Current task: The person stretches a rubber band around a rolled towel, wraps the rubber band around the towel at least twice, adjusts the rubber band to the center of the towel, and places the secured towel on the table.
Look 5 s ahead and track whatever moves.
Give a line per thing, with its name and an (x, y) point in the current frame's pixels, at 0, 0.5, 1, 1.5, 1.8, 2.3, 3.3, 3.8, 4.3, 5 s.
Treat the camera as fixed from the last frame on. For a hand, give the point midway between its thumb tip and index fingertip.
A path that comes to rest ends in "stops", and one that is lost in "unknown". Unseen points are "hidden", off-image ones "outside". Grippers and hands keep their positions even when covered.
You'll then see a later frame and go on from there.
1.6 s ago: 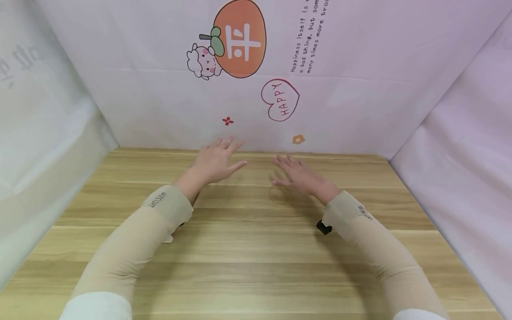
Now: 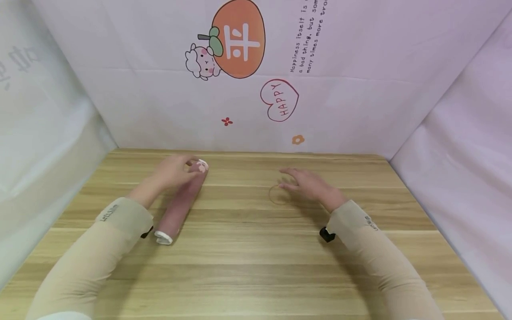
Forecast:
rolled pink towel: (182, 202) (182, 202) (182, 202) (181, 201) (182, 201) (182, 201) (183, 202) (184, 196) (186, 189) (194, 183)
left hand: (204, 165) (194, 171) (189, 179) (190, 184) (190, 185) (192, 193) (193, 192) (194, 189) (197, 182) (205, 179)
right hand: (285, 178) (285, 178) (289, 183) (289, 186) (289, 186) (291, 190) (291, 187) (290, 187) (290, 188) (288, 183)

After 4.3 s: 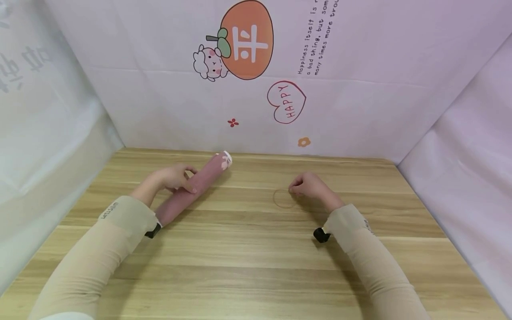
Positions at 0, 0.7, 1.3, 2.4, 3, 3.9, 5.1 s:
rolled pink towel: (192, 190) (200, 184) (215, 181) (227, 185) (231, 189) stops
thin tan rubber band: (283, 198) (283, 197) (283, 191) (284, 181) (278, 180) (272, 179) hidden
left hand: (203, 183) (211, 180) (222, 178) (234, 183) (238, 189) (238, 186) (241, 184)
right hand: (295, 190) (294, 185) (292, 181) (287, 169) (280, 168) (275, 169) (264, 174)

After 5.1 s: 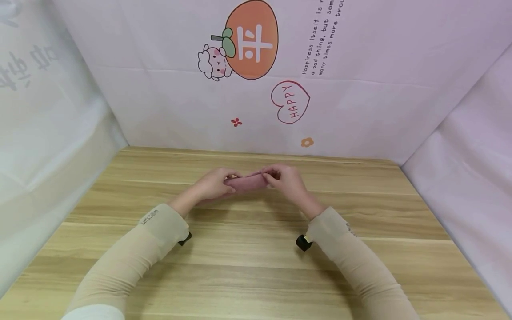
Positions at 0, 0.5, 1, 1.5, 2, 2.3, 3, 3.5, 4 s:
left hand: (244, 184) (241, 179) (243, 180) (245, 179) (244, 178) (242, 175) (243, 175) (249, 177) (256, 176)

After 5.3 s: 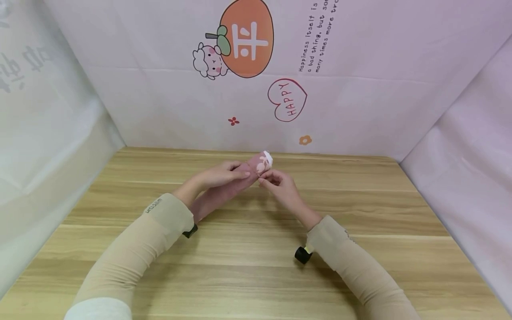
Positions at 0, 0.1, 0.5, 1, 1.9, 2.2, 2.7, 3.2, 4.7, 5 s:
rolled pink towel: (231, 187) (230, 187) (228, 186) (225, 183) (225, 178) (225, 177) (226, 176) (229, 175) (239, 172) (243, 174)
thin tan rubber band: (254, 172) (254, 173) (254, 172) (255, 172) (261, 166) (263, 161) (269, 162) (268, 158) (271, 156) (275, 157)
left hand: (254, 173) (254, 172) (251, 172) (248, 166) (243, 157) (241, 154) (240, 152) (243, 149) (255, 153) (260, 159)
right hand: (265, 181) (265, 181) (266, 180) (267, 179) (284, 177) (291, 176) (301, 169) (307, 165) (299, 152) (303, 149)

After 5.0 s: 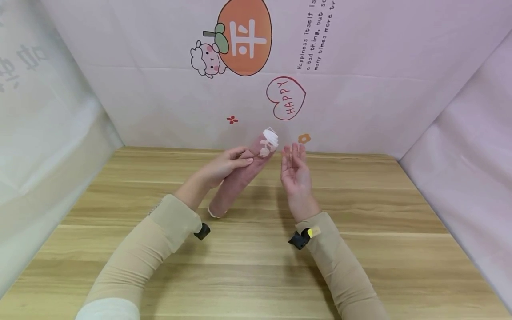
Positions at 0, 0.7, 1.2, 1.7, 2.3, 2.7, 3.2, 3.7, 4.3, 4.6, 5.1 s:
rolled pink towel: (242, 173) (241, 175) (237, 176) (233, 176) (226, 171) (228, 173) (228, 173) (231, 175) (235, 179) (235, 179) (234, 175)
thin tan rubber band: (274, 156) (273, 156) (276, 154) (273, 159) (269, 164) (263, 169) (257, 170) (257, 170) (255, 170) (255, 169) (252, 161)
left hand: (259, 158) (259, 161) (259, 163) (259, 169) (253, 175) (256, 177) (258, 174) (259, 170) (260, 172) (260, 172) (253, 161)
right hand: (302, 148) (290, 139) (282, 144) (273, 155) (269, 162) (262, 170) (258, 171) (264, 168) (274, 162) (276, 163) (274, 155)

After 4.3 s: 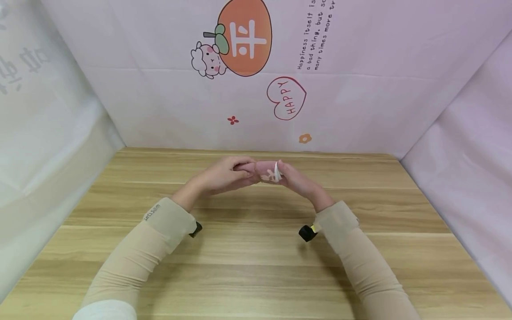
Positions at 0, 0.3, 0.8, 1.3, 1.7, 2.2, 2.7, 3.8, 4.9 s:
thin tan rubber band: (256, 170) (255, 169) (253, 161) (254, 159) (255, 159) (253, 160) (255, 163) (259, 161) (263, 163)
left hand: (261, 172) (261, 172) (253, 161) (252, 158) (252, 158) (252, 159) (251, 160) (245, 155) (243, 156)
right hand: (274, 162) (277, 163) (275, 155) (272, 164) (266, 170) (269, 175) (272, 175) (283, 174) (293, 178)

